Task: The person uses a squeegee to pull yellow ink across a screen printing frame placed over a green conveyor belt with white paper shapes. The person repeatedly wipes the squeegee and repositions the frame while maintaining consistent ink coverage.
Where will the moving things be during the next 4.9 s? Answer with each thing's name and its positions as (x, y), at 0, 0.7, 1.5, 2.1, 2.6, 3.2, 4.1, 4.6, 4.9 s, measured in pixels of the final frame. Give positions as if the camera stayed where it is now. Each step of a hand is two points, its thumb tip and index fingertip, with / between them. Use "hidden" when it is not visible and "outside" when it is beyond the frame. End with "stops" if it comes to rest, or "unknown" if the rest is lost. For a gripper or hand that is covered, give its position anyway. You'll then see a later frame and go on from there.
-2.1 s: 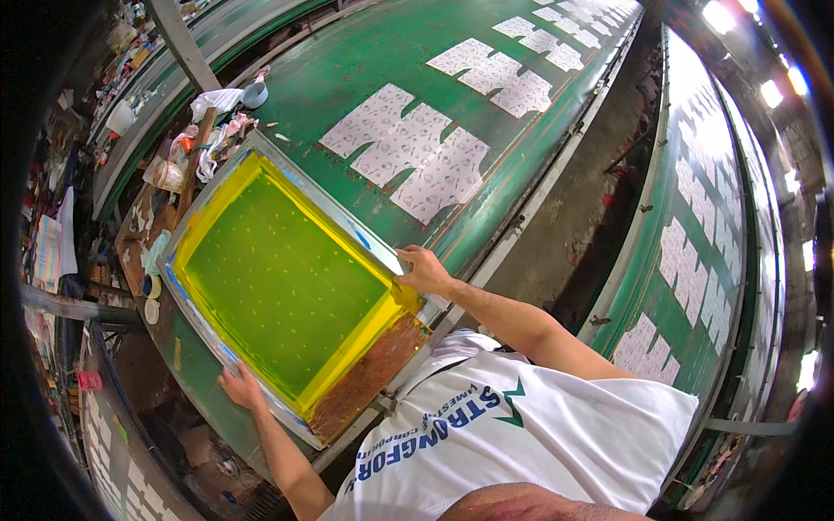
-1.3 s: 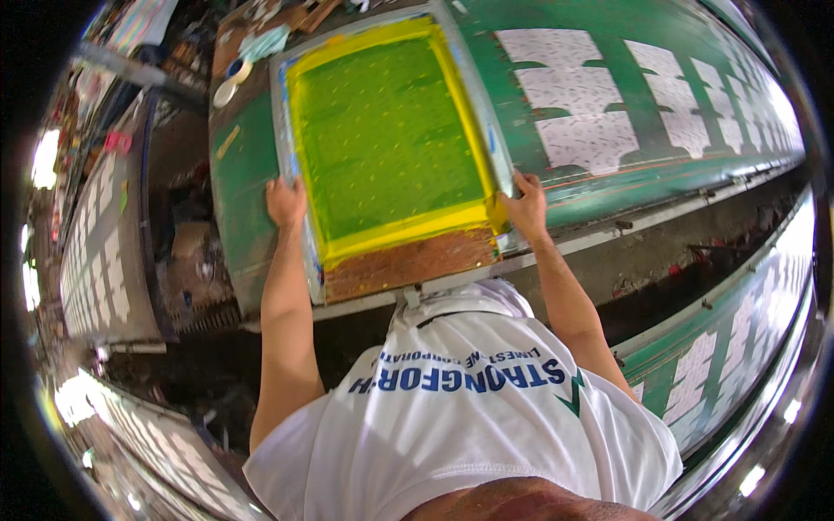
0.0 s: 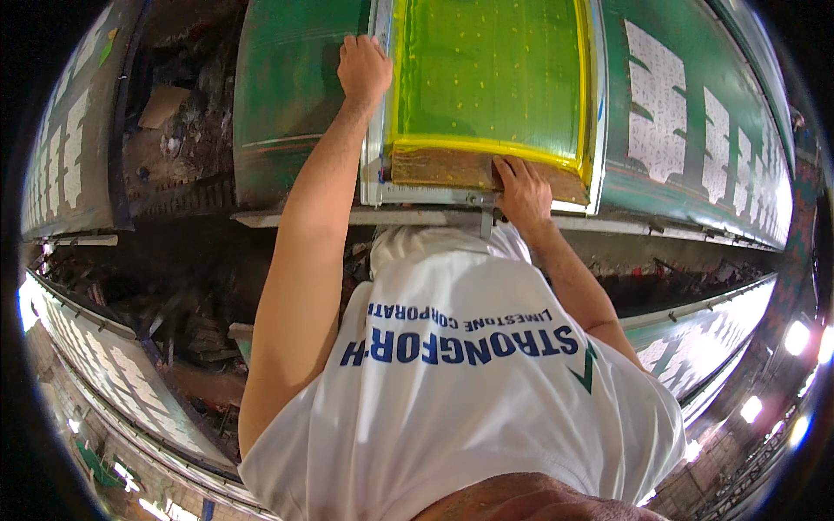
screen printing frame with yellow-green mesh: (489, 81) (483, 73) (485, 88) (487, 80) (470, 81) (493, 71) (639, 113) (646, 131) (620, 128)
wooden squeegee: (487, 172) outside (493, 24) (500, 152) (490, 194) (494, 196) (645, 207) (649, 214) (641, 212)
left hand: (378, 41)/(368, 45) (361, 53)/(356, 53) (361, 49)/(357, 52) (389, 41)/(357, 41) (364, 44)/(336, 42) (355, 48)/(330, 45) (560, 53)/(533, 38) (576, 76)/(556, 61) (582, 80)/(561, 65)
right hand: (503, 184)/(497, 157) outside (508, 27)/(507, 24) (519, 162)/(507, 150) (503, 212)/(500, 186) (576, 144)/(585, 138) (682, 168)/(685, 171) (683, 175)/(685, 176) (672, 207)/(679, 186)

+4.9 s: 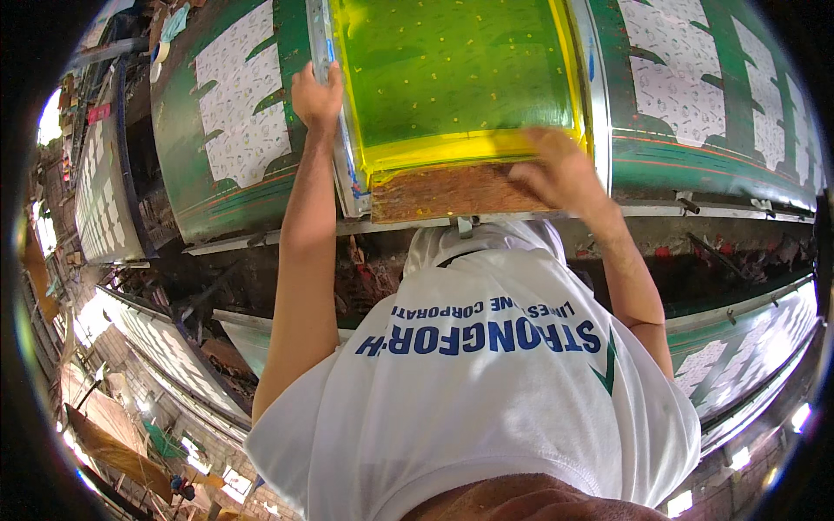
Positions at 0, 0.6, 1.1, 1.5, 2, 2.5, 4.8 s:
screen printing frame with yellow-green mesh: (459, 76) (462, 65) (451, 48) (451, 45) (458, 68) (464, 74) (662, 63)
wooden squeegee: (472, 190) (480, 168) outside outside outside (485, 152) (687, 193)
left hand: (336, 65)/(311, 66) (329, 63)/(323, 62) (329, 70)/(321, 61) (322, 76)/(319, 67) (321, 73)/(318, 64) (343, 59)/(323, 56) (542, 22)/(520, 2)
right hand: (527, 170)/(534, 129) (491, 168)/(476, 152) outside outside outside (497, 159)/(481, 144) (727, 137)/(731, 126)

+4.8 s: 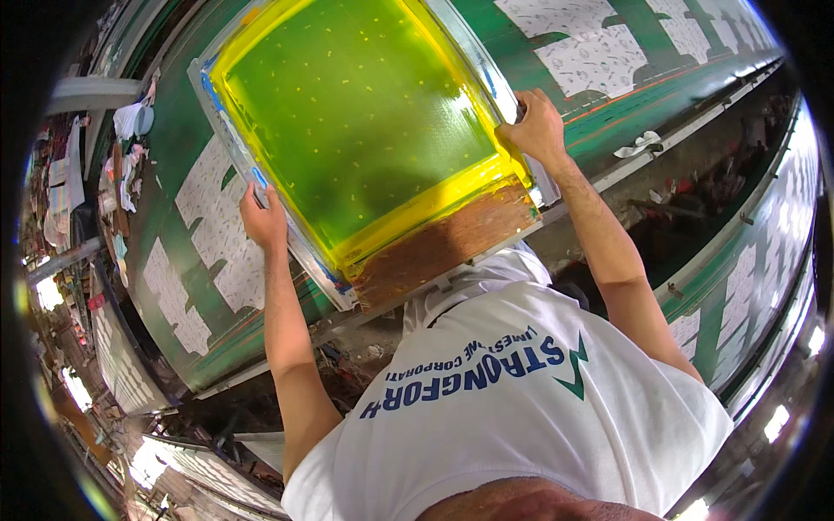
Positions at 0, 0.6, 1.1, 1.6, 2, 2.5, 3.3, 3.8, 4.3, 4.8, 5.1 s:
screen printing frame with yellow-green mesh: (362, 130) (389, 121) (391, 115) (381, 111) (378, 113) (383, 118) (399, 127) (400, 124) (392, 121) (390, 125) (393, 99)
wooden squeegee: (447, 244) (461, 231) (449, 212) (391, 113) (324, 29) (338, 6) (442, 195) (457, 230) (463, 228) (463, 232) (477, 212)
left hand: (266, 188)/(248, 184) (291, 172)/(275, 169) (299, 167)/(283, 162) (288, 168)/(286, 164) (287, 175)/(283, 172) (285, 178)/(282, 175) (296, 161)/(281, 159) (291, 167)/(274, 169) (282, 174)/(265, 177) (280, 179)/(263, 180) (276, 161)/(258, 163)
right hand: (503, 122)/(507, 101) (504, 138)/(510, 104) (473, 220)/(449, 206) (407, 119)/(391, 110) (330, 34)/(327, 28) (325, 17)/(328, 8) (454, 195)/(440, 187) (460, 251)/(447, 227) (517, 132)/(525, 102) (521, 133)/(526, 113) (543, 112)/(543, 86)

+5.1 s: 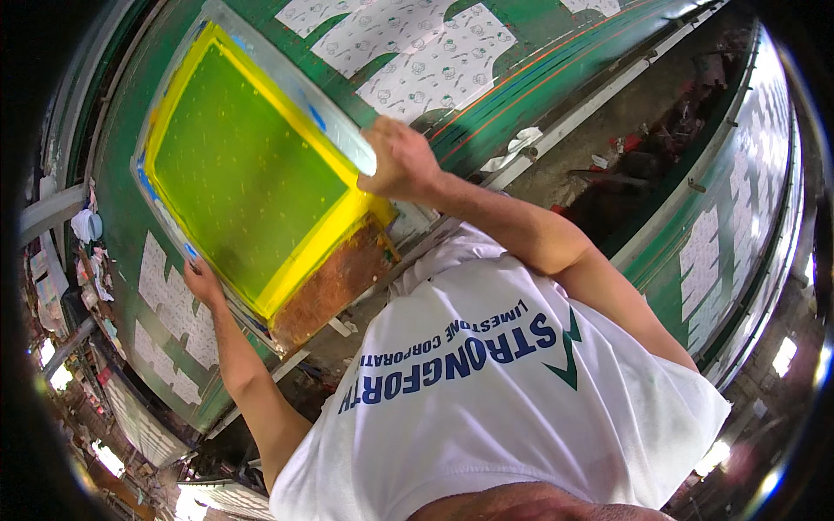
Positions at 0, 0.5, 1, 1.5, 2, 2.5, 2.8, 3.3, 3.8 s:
screen printing frame with yellow-green mesh: (254, 189) (389, 73) (420, 58) (412, 68) (416, 49) (412, 50) (410, 48) (419, 58) (416, 52)
wooden squeegee: (334, 284) (493, 144) (516, 134) (503, 145) (491, 122) (367, 6) outside outside (475, 102)
left hand: (197, 253)/(186, 256) (269, 138)/(250, 147) (297, 118)/(275, 125) (308, 115)/(290, 118) (309, 112)/(297, 109) (309, 120)/(298, 114) (308, 125)/(298, 117) (306, 124)/(298, 117) (313, 115)/(302, 111)
right hand: (369, 171)/(366, 140) (525, 46)/(521, 26) (542, 52)/(540, 27) (531, 142)/(508, 126) (509, 111)/(488, 102) (387, 4)/outside outside outside (499, 86)/(478, 85)

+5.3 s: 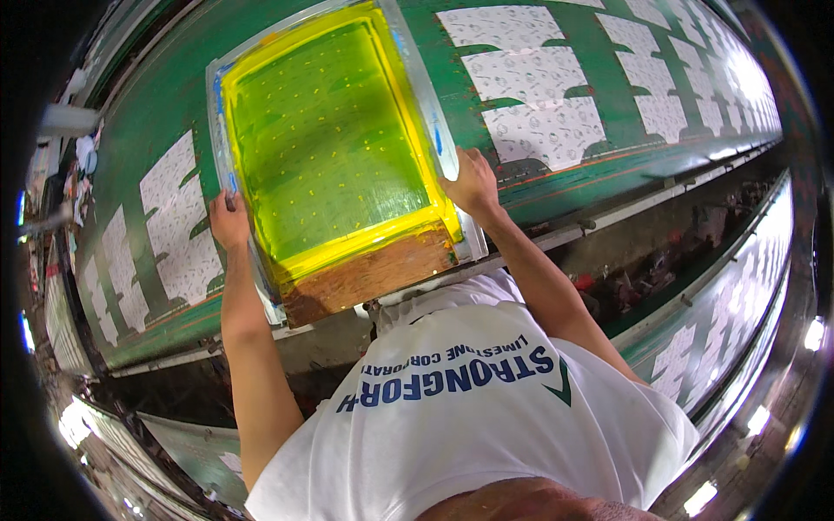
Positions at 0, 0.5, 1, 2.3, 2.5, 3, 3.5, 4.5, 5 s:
screen printing frame with yellow-green mesh: (336, 156) (349, 139) (506, 99) (527, 117) (533, 113) (526, 106) (523, 111) (525, 120) (531, 119)
wooden squeegee: (371, 276) (382, 269) (539, 213) (572, 193) (566, 191) (525, 84) (501, 15) (513, 38) (565, 189)
left hand: (236, 193)/(224, 190) (238, 179)/(224, 178) (382, 118)/(360, 111) (435, 103)/(420, 99) (436, 102)/(421, 96) (427, 114)/(420, 98) (421, 127)/(416, 106) (419, 123)/(414, 104) (427, 109)/(417, 97)
right hand: (442, 180)/(460, 150) (471, 158)/(483, 127) (601, 134)/(604, 114) (585, 203)/(569, 185) (579, 190)/(567, 177) (535, 89)/(527, 76) (491, 15)/(493, 12) (513, 42)/(511, 39) (576, 188)/(570, 181)

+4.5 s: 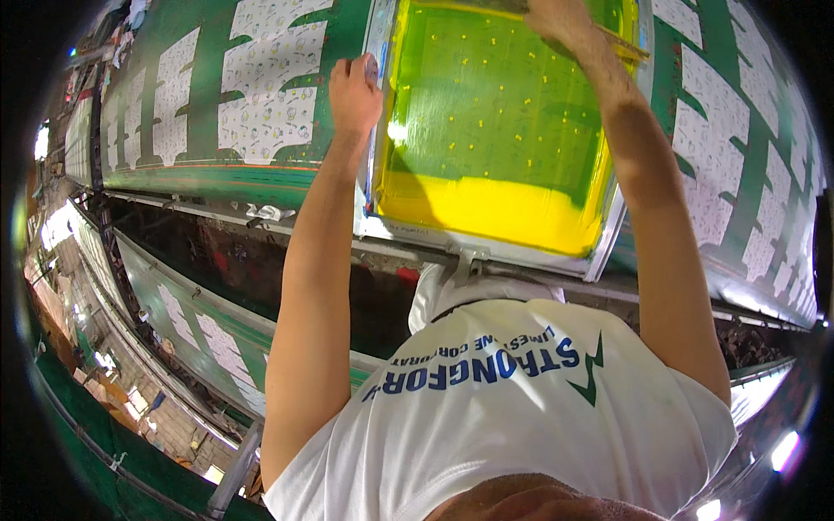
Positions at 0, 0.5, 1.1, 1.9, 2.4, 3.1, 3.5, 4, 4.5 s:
screen printing frame with yellow-green mesh: (502, 115) (508, 117) (508, 118) (514, 104) (514, 97) (618, 106) (687, 148) (691, 156) (693, 165)
wooden squeegee: (541, 16) (488, 213) (488, 221) (478, 239) (476, 240) (577, 251) (645, 267) (649, 271) (654, 270)
left hand: (367, 76)/(368, 55) (384, 63)/(377, 47) (393, 62)/(375, 44) (370, 64)/(356, 49) (368, 69)/(355, 53) (454, 51)/(443, 34) (582, 90)/(575, 72) (598, 107)/(591, 89) (607, 112)/(602, 96)
right hand: (535, 20)/(538, 16) (500, 221)/(498, 209) (495, 237)/(492, 223) (605, 198)/(623, 185) (599, 192)/(621, 178) (685, 208)/(699, 196) (715, 233)/(723, 223) (713, 241)/(722, 230) (713, 241)/(728, 231)

